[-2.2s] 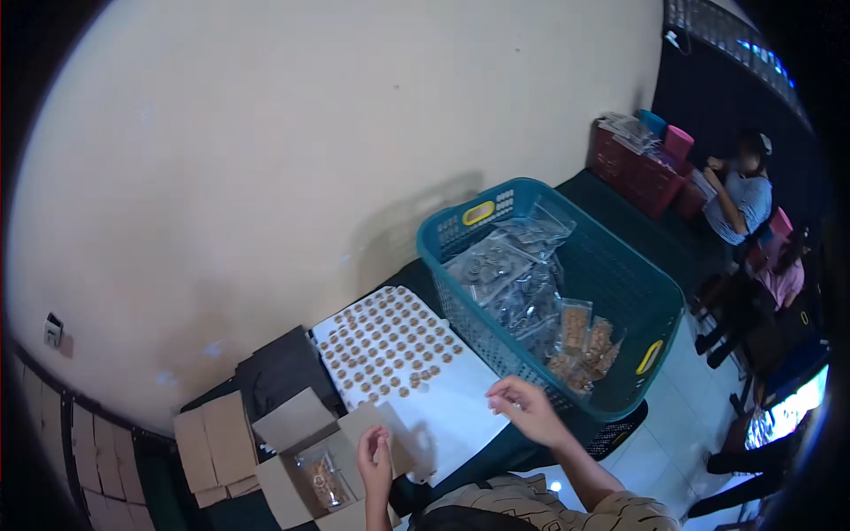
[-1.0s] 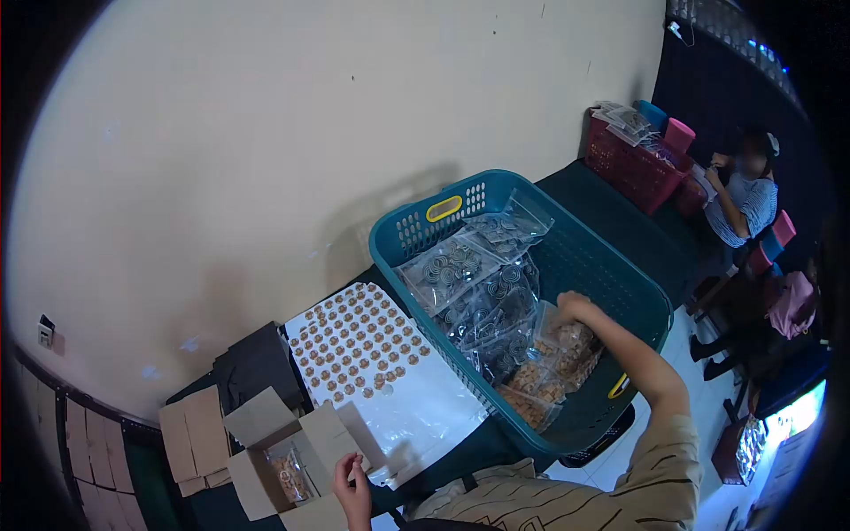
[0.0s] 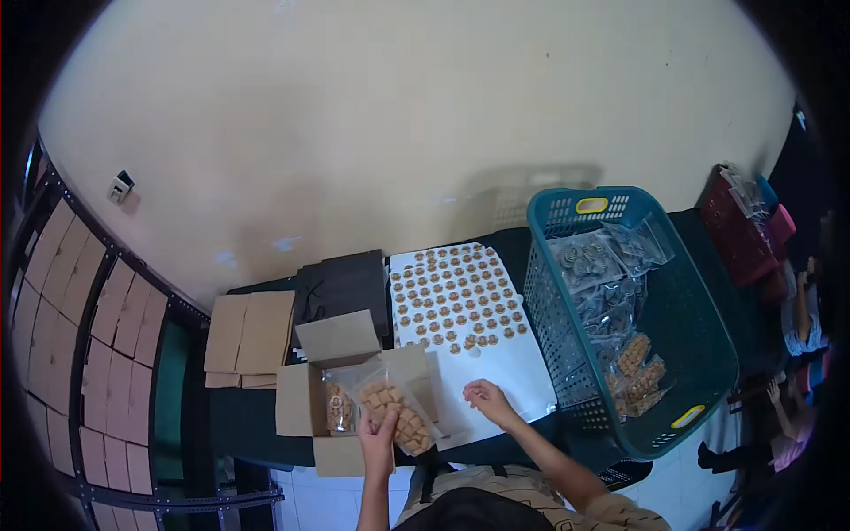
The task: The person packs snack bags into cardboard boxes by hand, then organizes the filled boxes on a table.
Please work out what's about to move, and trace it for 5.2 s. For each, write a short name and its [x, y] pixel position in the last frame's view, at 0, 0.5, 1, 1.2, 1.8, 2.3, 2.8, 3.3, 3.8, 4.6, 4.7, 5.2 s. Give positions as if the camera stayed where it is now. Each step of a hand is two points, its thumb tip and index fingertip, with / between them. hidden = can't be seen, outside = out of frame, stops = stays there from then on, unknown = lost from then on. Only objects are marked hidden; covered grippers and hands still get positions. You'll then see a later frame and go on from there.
clear zip bag of square biscuits: [394, 413] [320, 426] [327, 401] [342, 388] [342, 399] [337, 402] [345, 402] [348, 400] [346, 397] [345, 402] stops
round brown label sticker: [454, 348] [455, 347] [413, 343] [353, 394] [328, 409] [326, 413] [334, 411] [334, 411] [335, 406] [333, 413] stops
left hand: [396, 413]/[391, 403] [297, 427]/[303, 416] [319, 408]/[312, 390] [327, 396]/[326, 377] [324, 410]/[327, 387] [326, 415]/[325, 389] [330, 417]/[330, 392] [333, 418]/[331, 386] [328, 400]/[332, 389] [329, 415]/[331, 397] [330, 415]/[332, 398] [325, 411]/[330, 404]
right hand: [467, 394]/[465, 390] [457, 349]/[460, 347] [421, 347]/[423, 346] [366, 389]/[366, 378] [339, 411]/[346, 395] [333, 413]/[343, 401] [344, 410]/[352, 392] [338, 405]/[343, 389] [333, 414]/[340, 391] [336, 411]/[339, 394] [337, 412]/[340, 395] [337, 418]/[341, 399]

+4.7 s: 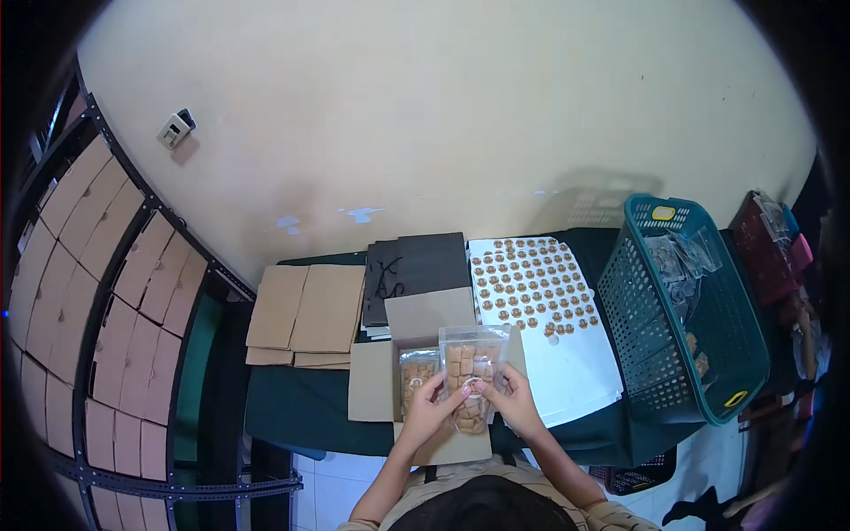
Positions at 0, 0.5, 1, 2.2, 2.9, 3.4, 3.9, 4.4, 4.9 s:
clear zip bag of square biscuits: [471, 378] [468, 381] [470, 380] [471, 388] [457, 406] [445, 399] [465, 392] [470, 378] [460, 373]
left hand: [466, 390]/[465, 372] [463, 385]/[464, 379] [465, 396]/[462, 379] [451, 388]/[448, 373] [456, 392]/[455, 391] [422, 371]/[423, 374] [475, 381]/[470, 363] [476, 371]/[479, 361] [445, 355]/[452, 354]
right hand: [479, 386]/[478, 368] [479, 392]/[480, 372] [473, 381]/[477, 374] [472, 391]/[475, 375] [467, 404]/[481, 396] [479, 404]/[490, 401] [479, 378]/[477, 374] [483, 371]/[494, 363] [483, 381]/[498, 377]

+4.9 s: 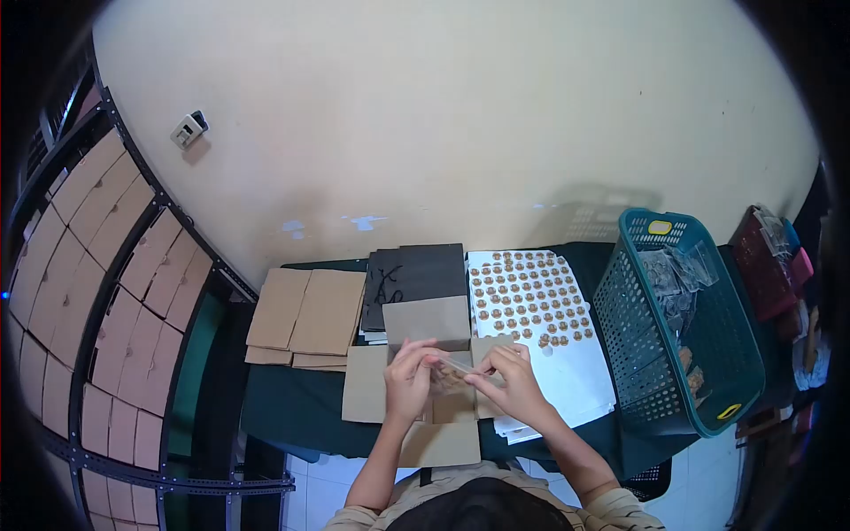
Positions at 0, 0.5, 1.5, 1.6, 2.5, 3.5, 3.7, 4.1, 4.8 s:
clear zip bag of square biscuits: [450, 376] [445, 385] [433, 388] stops
clear zip bag of golden snacks: hidden hidden hidden hidden [736, 345] [685, 388] [676, 379] [714, 319] [499, 365]
round brown label sticker: hidden hidden [433, 388] [434, 386] hidden [461, 384] [461, 384] [461, 384] hidden
left hand: [435, 356]/[442, 356] [412, 343]/[426, 353] [425, 405]/[417, 390] [428, 404]/[419, 385] [486, 382]/[484, 366] [546, 404]/[549, 398] [550, 402]/[551, 396] [553, 391]/[554, 388] [494, 377]/[489, 370]
right hand: [470, 381]/[484, 379] [470, 396]/[462, 371] [432, 400]/[449, 399] [432, 396]/[450, 392] [726, 368]/[726, 356] [686, 386]/[685, 377] [685, 378]/[690, 367] [724, 333]/[724, 340] [541, 370]/[536, 372]

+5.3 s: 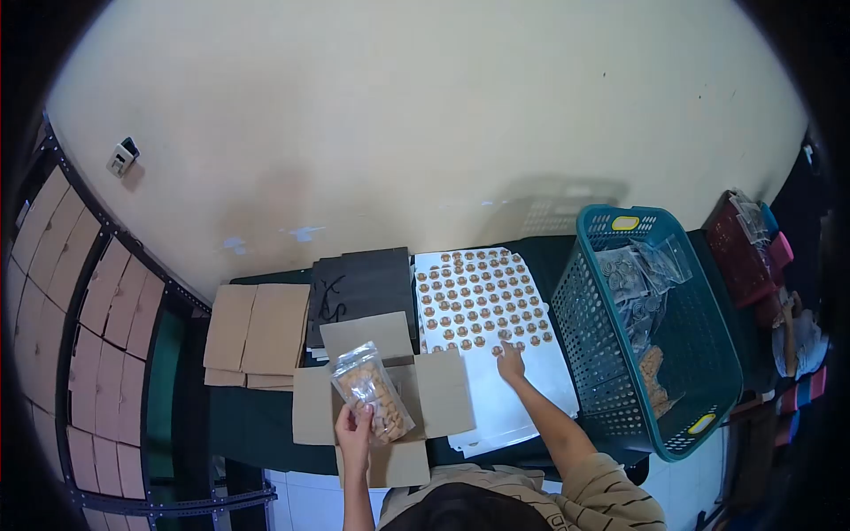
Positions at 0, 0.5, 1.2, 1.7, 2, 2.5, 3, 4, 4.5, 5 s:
clear zip bag of golden snacks: [372, 394] [374, 394] [384, 392] [402, 392] [393, 396] [381, 400] [383, 403] [391, 420] [402, 427] [393, 420]
round brown label sticker: [497, 350] [498, 350] [500, 339] [402, 403] [393, 406] [385, 408] [386, 412] [394, 428] [403, 432] [395, 427]
left hand: [368, 408]/[366, 400] [372, 405]/[372, 402] [382, 405]/[380, 403] [395, 405]/[400, 397] [384, 409]/[391, 395] [383, 413]/[386, 398] [380, 417]/[384, 405] [387, 434]/[392, 429] [396, 440]/[399, 431] [387, 423]/[391, 424]
right hand: [499, 357]/[501, 343] [496, 351]/[500, 351] [505, 342]/[504, 341] [415, 405]/[421, 391] [404, 409]/[412, 395] [394, 412]/[403, 403] [399, 411]/[412, 399] [398, 429]/[400, 412] [406, 427]/[407, 418] [395, 434]/[402, 407]

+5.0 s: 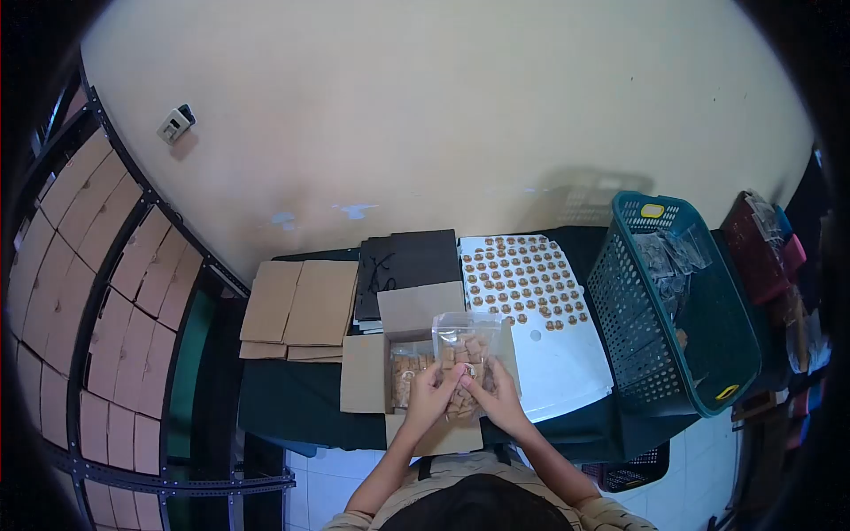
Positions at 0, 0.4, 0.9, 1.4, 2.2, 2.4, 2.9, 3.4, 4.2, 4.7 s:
clear zip bag of golden snacks: [465, 365] [457, 368] [458, 366] [451, 367] [437, 372] [437, 374] [453, 376] [450, 376] [389, 365] [441, 369]
round brown label sticker: [466, 373] [457, 375] [459, 374] [454, 373] hidden hidden hidden hidden hidden [444, 368]
left hand: [460, 368]/[460, 372] [449, 369]/[454, 372] [450, 372]/[453, 377] [419, 340]/[423, 337] [420, 351]/[420, 356] [415, 350]/[416, 356] [465, 374]/[461, 354] [446, 363]/[451, 360] [342, 325]/[356, 335] [412, 360]/[415, 354]
right hand: [467, 380]/[472, 354] [463, 381]/[462, 360] [465, 366]/[467, 357] [453, 381]/[459, 355] [463, 376]/[471, 371] [468, 380]/[474, 376] [468, 361]/[468, 360] [455, 366]/[464, 353] [476, 362]/[478, 348] [442, 388]/[457, 378]

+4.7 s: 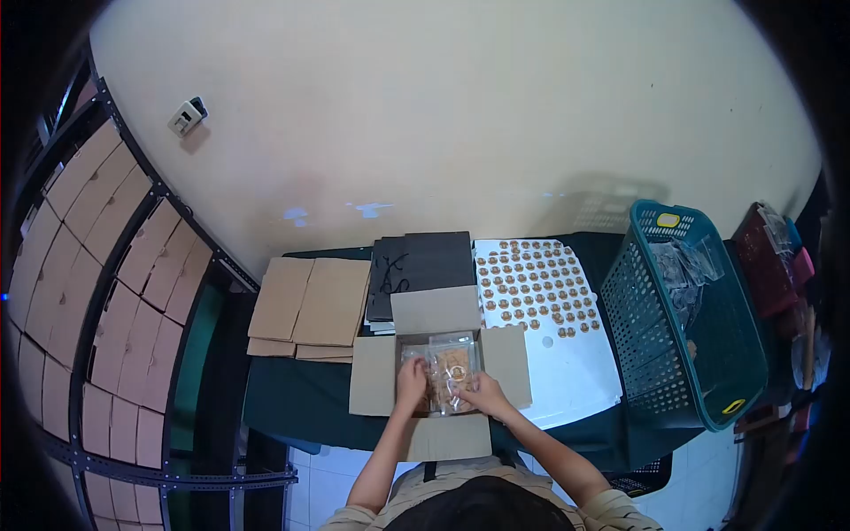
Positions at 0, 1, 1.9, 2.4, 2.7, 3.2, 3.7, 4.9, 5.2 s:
clear zip bag of golden snacks: hidden hidden [686, 384] [686, 384] [686, 384] [689, 376] [743, 327] [540, 349] [505, 355]
left hand: [424, 364]/[427, 358] [444, 403]/[440, 380] [571, 372]/[578, 361] [622, 374]/[625, 367] [603, 384]/[604, 378] [609, 387]/[608, 382] [641, 383]/[633, 353] [530, 366]/[530, 364] [506, 382]/[495, 384]
right hand: [453, 393]/[468, 383] [451, 395]/[452, 368] [666, 372]/[659, 358] [728, 343]/[723, 335] [650, 411]/[645, 402] [683, 374]/[683, 372] [750, 340]/[749, 335] [542, 397]/[538, 375] [526, 390]/[515, 379]

